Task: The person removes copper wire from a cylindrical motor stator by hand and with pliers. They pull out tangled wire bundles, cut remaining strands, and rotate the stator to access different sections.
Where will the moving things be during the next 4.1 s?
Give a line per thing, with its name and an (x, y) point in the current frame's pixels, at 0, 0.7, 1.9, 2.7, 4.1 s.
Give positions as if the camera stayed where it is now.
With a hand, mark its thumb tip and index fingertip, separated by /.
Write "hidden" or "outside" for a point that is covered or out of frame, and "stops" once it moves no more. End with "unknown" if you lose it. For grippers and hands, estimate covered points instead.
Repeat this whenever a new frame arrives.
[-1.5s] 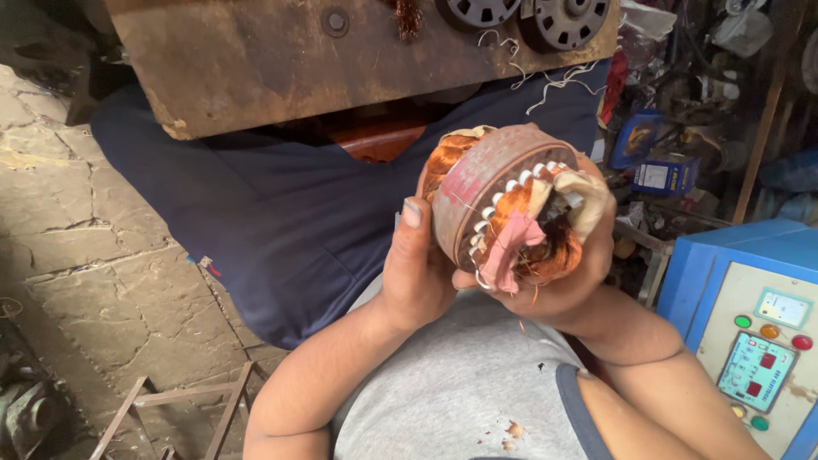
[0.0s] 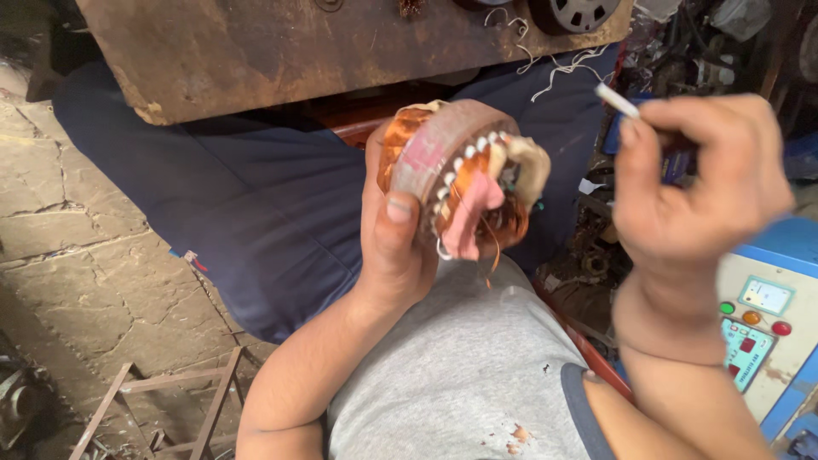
motor stator with copper windings: (454, 176) (391, 237) (349, 407) (362, 287) (468, 190)
left hand: (396, 200)/(435, 116) (250, 371)/(385, 87) outside/(370, 240) (175, 326)/(393, 203) (501, 336)/(398, 235)
right hand: (637, 137)/(651, 134) (461, 203)/(472, 167) (446, 208)/(464, 163) (444, 207)/(458, 178) (496, 259)/(577, 132)

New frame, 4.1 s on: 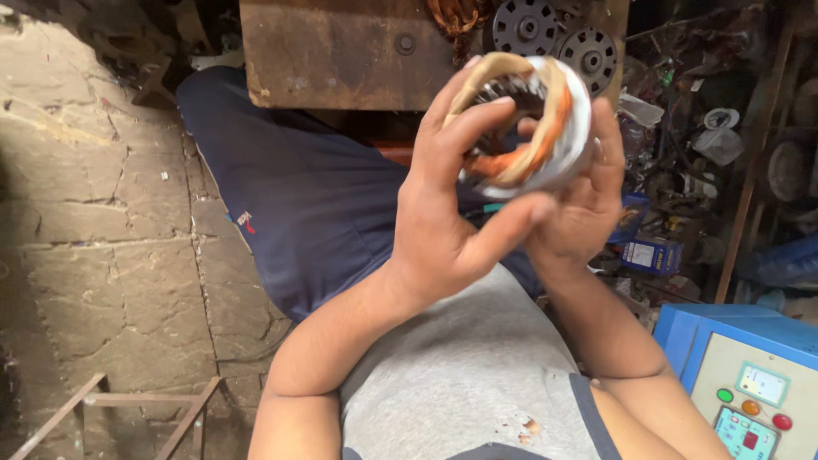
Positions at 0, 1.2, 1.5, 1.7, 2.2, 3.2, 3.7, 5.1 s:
motor stator with copper windings: (521, 125) (395, 35) (406, 26) (405, 30) (396, 28) (397, 45) (383, 32) (400, 44)
cutting pliers with teal and black handles: (496, 207) (496, 207) (496, 207) (496, 207) (496, 207) (496, 207) (496, 207) (462, 212)
left hand: (541, 214)/(488, 124) (421, 72)/(402, 46) (414, 62)/outside (413, 64)/outside (407, 43)/(395, 37) (418, 98)/(371, 1) (409, 75)/outside (413, 94)/(394, 38)
right hand: (530, 193)/(584, 116) (486, 195)/(484, 180) (486, 196)/(487, 189) (483, 194)/(484, 187) (485, 201)/(489, 182) (475, 142)/(476, 118) (387, 47)/outside (474, 238)/(483, 213)

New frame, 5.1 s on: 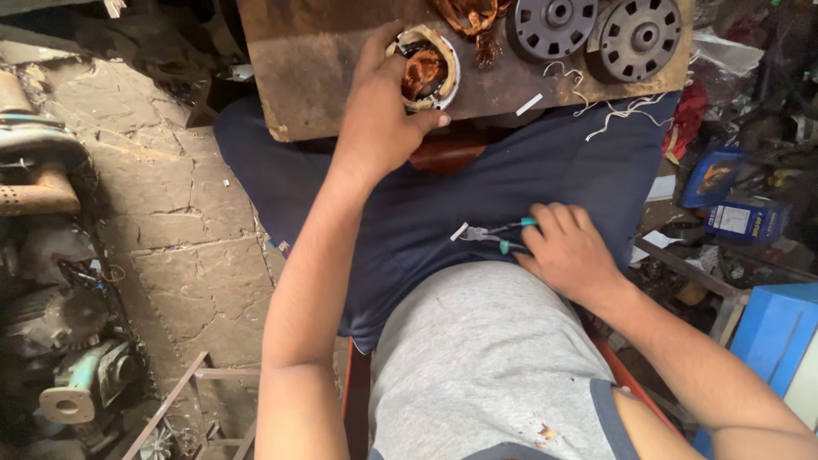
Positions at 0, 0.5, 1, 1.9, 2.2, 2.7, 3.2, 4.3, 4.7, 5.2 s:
cutting pliers with teal and black handles: (504, 235) (487, 168) (491, 162) (473, 131) (465, 124) (465, 128) (456, 123) stops
left hand: (441, 122)/(415, 62) (441, 111)/(422, 58) (445, 114)/(413, 73) (435, 114)/(403, 99) (433, 113)/(403, 88) (429, 113)/(399, 92) (431, 113)/(406, 78) (436, 120)/(407, 86) (435, 118)/(408, 94) (433, 118)/(403, 96)
right hand: (519, 259)/(529, 232) (476, 205)/(489, 201) (482, 197)/(469, 167) (481, 169)/(468, 146) (478, 162)/(466, 146) (451, 142)/(445, 140) (439, 139)/(453, 135) (486, 165)/(450, 133) (454, 136)/(457, 138) (437, 143)/(442, 143)

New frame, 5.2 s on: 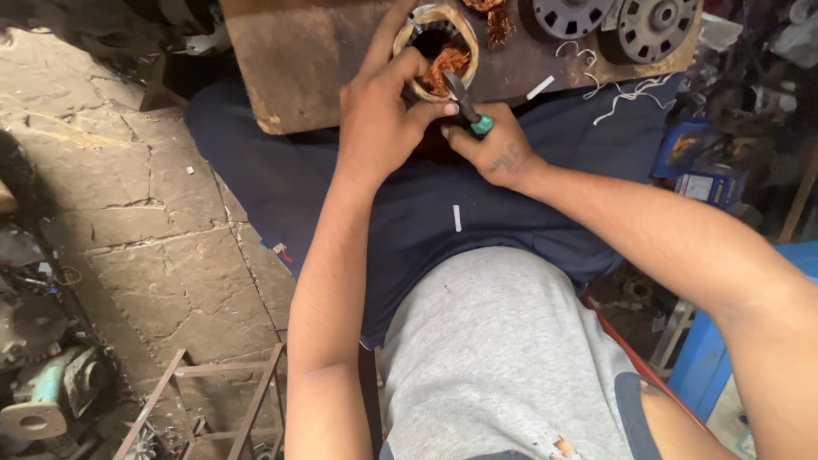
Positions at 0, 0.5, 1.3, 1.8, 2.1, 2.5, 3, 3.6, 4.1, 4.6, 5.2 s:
motor stator with copper windings: (436, 51) (426, 49) (433, 57) (437, 61) (433, 69) (417, 55) (423, 66) (430, 62) (428, 80) (411, 104) (358, 70)
cutting pliers with teal and black handles: (470, 111) (502, 158) (480, 109) (473, 115) (481, 153) (525, 238) (516, 242) stops
left hand: (449, 108)/(418, 84) (445, 99)/(426, 75) (448, 110)/(421, 74) (447, 112)/(416, 88) (442, 113)/(410, 93) (442, 99)/(414, 90) (441, 106)/(414, 99) (399, 128)/(374, 115) (457, 112)/(385, 45) (447, 134)/(370, 69) (355, 117)/(345, 23)
right hand: (448, 133)/(452, 133) (507, 188)/(514, 164) (518, 164)/(474, 127) (454, 132)/(464, 145) (470, 203)/(473, 212) (536, 267)/(530, 216) (440, 127)/(446, 17) (432, 118)/(448, 6) (444, 99)/(438, 16) (438, 105)/(415, 60) (497, 82)/(483, 46)

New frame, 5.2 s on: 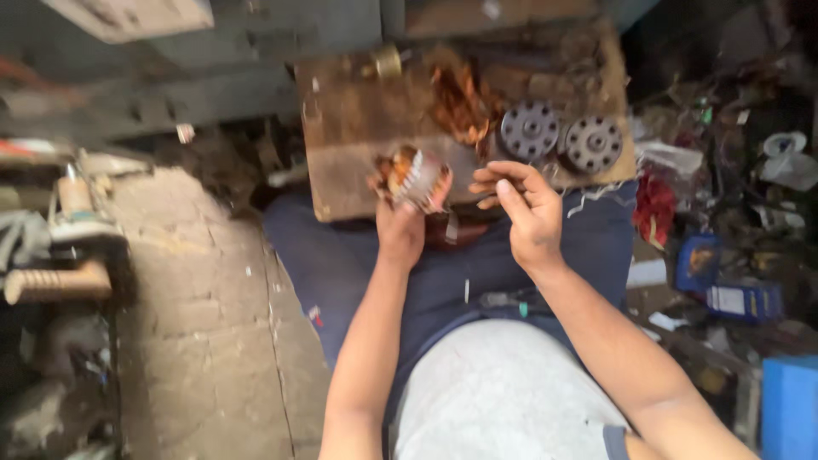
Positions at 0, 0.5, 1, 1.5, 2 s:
motor stator with copper windings: (414, 179) (388, 171) (398, 162) (415, 161) (400, 162)
left hand: (412, 203)/(407, 156) (350, 185)/(419, 152) (358, 180)/(421, 153) (381, 176)/(428, 154) (403, 161)/(400, 157)
right hand: (501, 185)/(491, 166) (397, 215)/(401, 192) (404, 189)/(400, 178) (413, 205)/(424, 175) (410, 207)/(410, 184)

